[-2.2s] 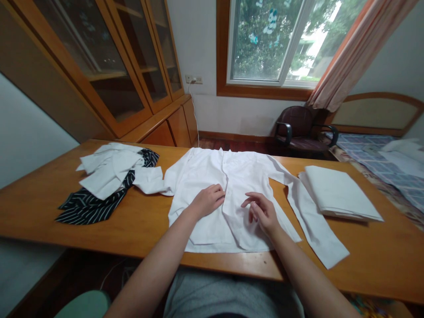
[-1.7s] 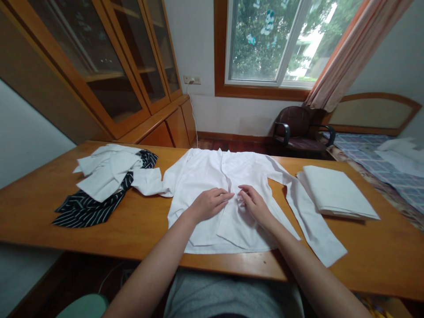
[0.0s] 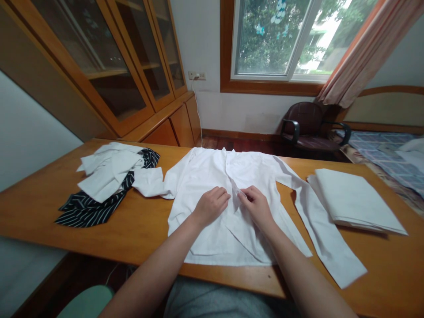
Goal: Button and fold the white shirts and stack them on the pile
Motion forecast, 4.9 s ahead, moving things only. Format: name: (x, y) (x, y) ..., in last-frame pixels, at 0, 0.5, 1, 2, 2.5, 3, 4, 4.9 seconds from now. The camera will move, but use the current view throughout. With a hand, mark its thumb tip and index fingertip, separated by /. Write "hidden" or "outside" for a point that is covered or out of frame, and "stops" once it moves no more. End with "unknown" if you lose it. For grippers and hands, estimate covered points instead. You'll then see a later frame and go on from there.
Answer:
right hand: (239, 194)/(236, 195) (236, 196)/(233, 196) (235, 198)/(230, 198) (236, 195)/(237, 208) (234, 200)/(229, 199) (233, 200)/(230, 198) (233, 199)/(232, 205) (233, 200)/(233, 205)

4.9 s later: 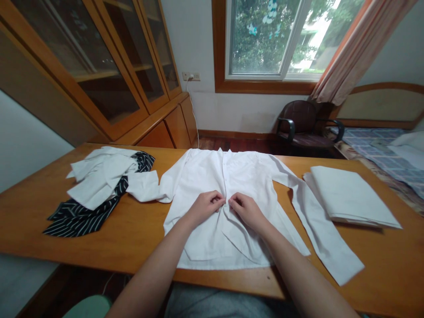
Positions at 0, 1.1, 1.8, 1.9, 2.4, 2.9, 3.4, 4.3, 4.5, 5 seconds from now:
white button-up shirt: (225, 195) (224, 195) (224, 195) (224, 195) (224, 195) (224, 195) (223, 195) (223, 195) (223, 194) (220, 189)
left hand: (225, 201)/(223, 205) (224, 202)/(222, 208) (224, 202)/(223, 208) (224, 202)/(224, 208) (224, 203)/(222, 208) (224, 202)/(223, 206) (224, 202)/(223, 205) (216, 196)/(218, 188) (217, 196)/(219, 185) (215, 188)/(216, 178)
right hand: (230, 201)/(230, 207) (228, 202)/(227, 206) (227, 202)/(227, 206) (227, 202)/(228, 206) (228, 202)/(229, 206) (228, 201)/(228, 206) (226, 204)/(227, 204) (235, 201)/(233, 201) (237, 202)/(233, 200) (231, 218)/(233, 217)

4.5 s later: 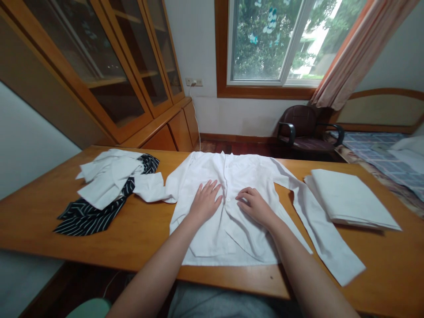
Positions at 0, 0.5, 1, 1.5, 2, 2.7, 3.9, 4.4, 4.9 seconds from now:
left hand: (220, 197)/(222, 187) (218, 189)/(219, 180) (221, 215)/(221, 215) (219, 241)/(218, 234) (203, 237)/(208, 238) (163, 236)/(167, 235) (210, 237)/(209, 240) (212, 238)/(213, 241) (207, 224)/(209, 226)
right hand: (240, 203)/(236, 201) (235, 218)/(237, 217) (240, 229)/(240, 232) (245, 247)/(243, 250) (233, 235)/(226, 225) (236, 232)/(228, 223) (233, 243)/(232, 246) (247, 233)/(243, 232) (237, 248)/(235, 250)

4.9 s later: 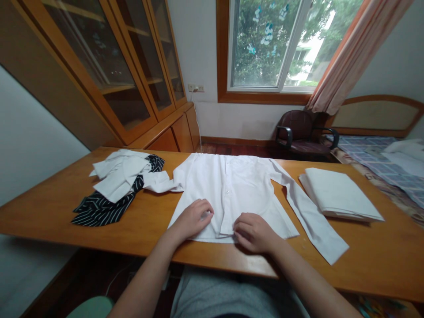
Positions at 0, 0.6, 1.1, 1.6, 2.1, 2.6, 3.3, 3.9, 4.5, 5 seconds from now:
white button-up shirt: (227, 188) (226, 188) (226, 189) (228, 189) (228, 188) (228, 188) (230, 193) (229, 194) (230, 196) (228, 208)
left hand: (211, 215)/(213, 217) (202, 207)/(202, 197) (202, 208)/(202, 197) (204, 212)/(205, 199) (219, 239)/(218, 230) (219, 229)/(217, 236) (182, 231)/(186, 236) (198, 212)/(203, 210) (197, 198)/(193, 187) (187, 216)/(184, 203)
right hand: (238, 234)/(236, 236) (275, 208)/(276, 208) (284, 216)/(284, 219) (287, 211)/(287, 213) (232, 242)/(233, 232) (233, 232)/(236, 236) (236, 247)/(239, 249) (251, 197)/(248, 188) (259, 200)/(261, 190) (259, 217)/(260, 203)

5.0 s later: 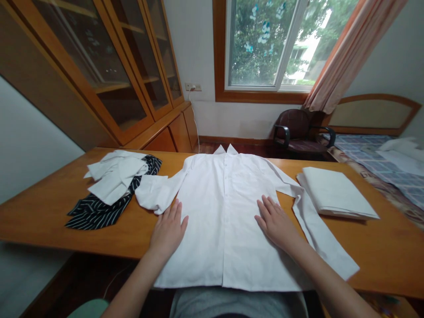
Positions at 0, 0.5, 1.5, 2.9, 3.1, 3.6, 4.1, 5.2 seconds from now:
left hand: (185, 217)/(181, 204) (216, 196)/(216, 187) (196, 192)/(192, 182) (217, 192)/(218, 182) (205, 188)/(203, 179) (200, 189)/(198, 179) (220, 192)/(218, 182) (216, 189)/(216, 178)
right hand: (257, 217)/(258, 203) (235, 199)/(233, 188) (259, 192)/(261, 183) (260, 195)/(263, 184) (262, 195)/(265, 184) (271, 191)/(273, 182) (226, 193)/(227, 184) (239, 185)/(240, 176)

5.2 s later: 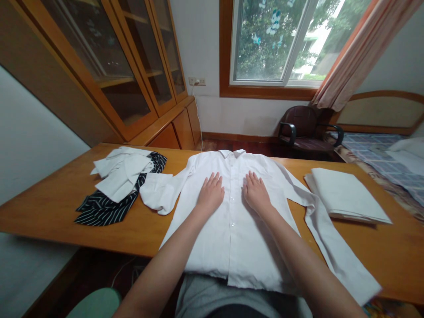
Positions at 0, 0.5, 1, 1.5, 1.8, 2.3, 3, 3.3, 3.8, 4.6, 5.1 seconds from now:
white button-up shirt: (233, 211) (232, 211) (232, 223) (232, 230) (232, 230) (231, 228) (231, 226) stops
left hand: (222, 188)/(222, 177) (217, 183)/(213, 174) (213, 195)/(209, 183) (213, 187)/(212, 180) (220, 172)/(219, 165) (216, 174)/(212, 166) (218, 173)/(220, 173) (219, 174)/(219, 168) (219, 170)/(222, 168) (219, 172)/(218, 164) (216, 172)/(212, 164)
right hand: (245, 185)/(246, 176) (250, 186)/(255, 176) (255, 199)/(260, 187) (250, 183)/(251, 178) (239, 172)/(240, 166) (246, 173)/(250, 166) (245, 174)/(243, 174) (244, 175)/(244, 169) (244, 171)/(241, 168) (249, 172)/(246, 171) (246, 174)/(246, 168)

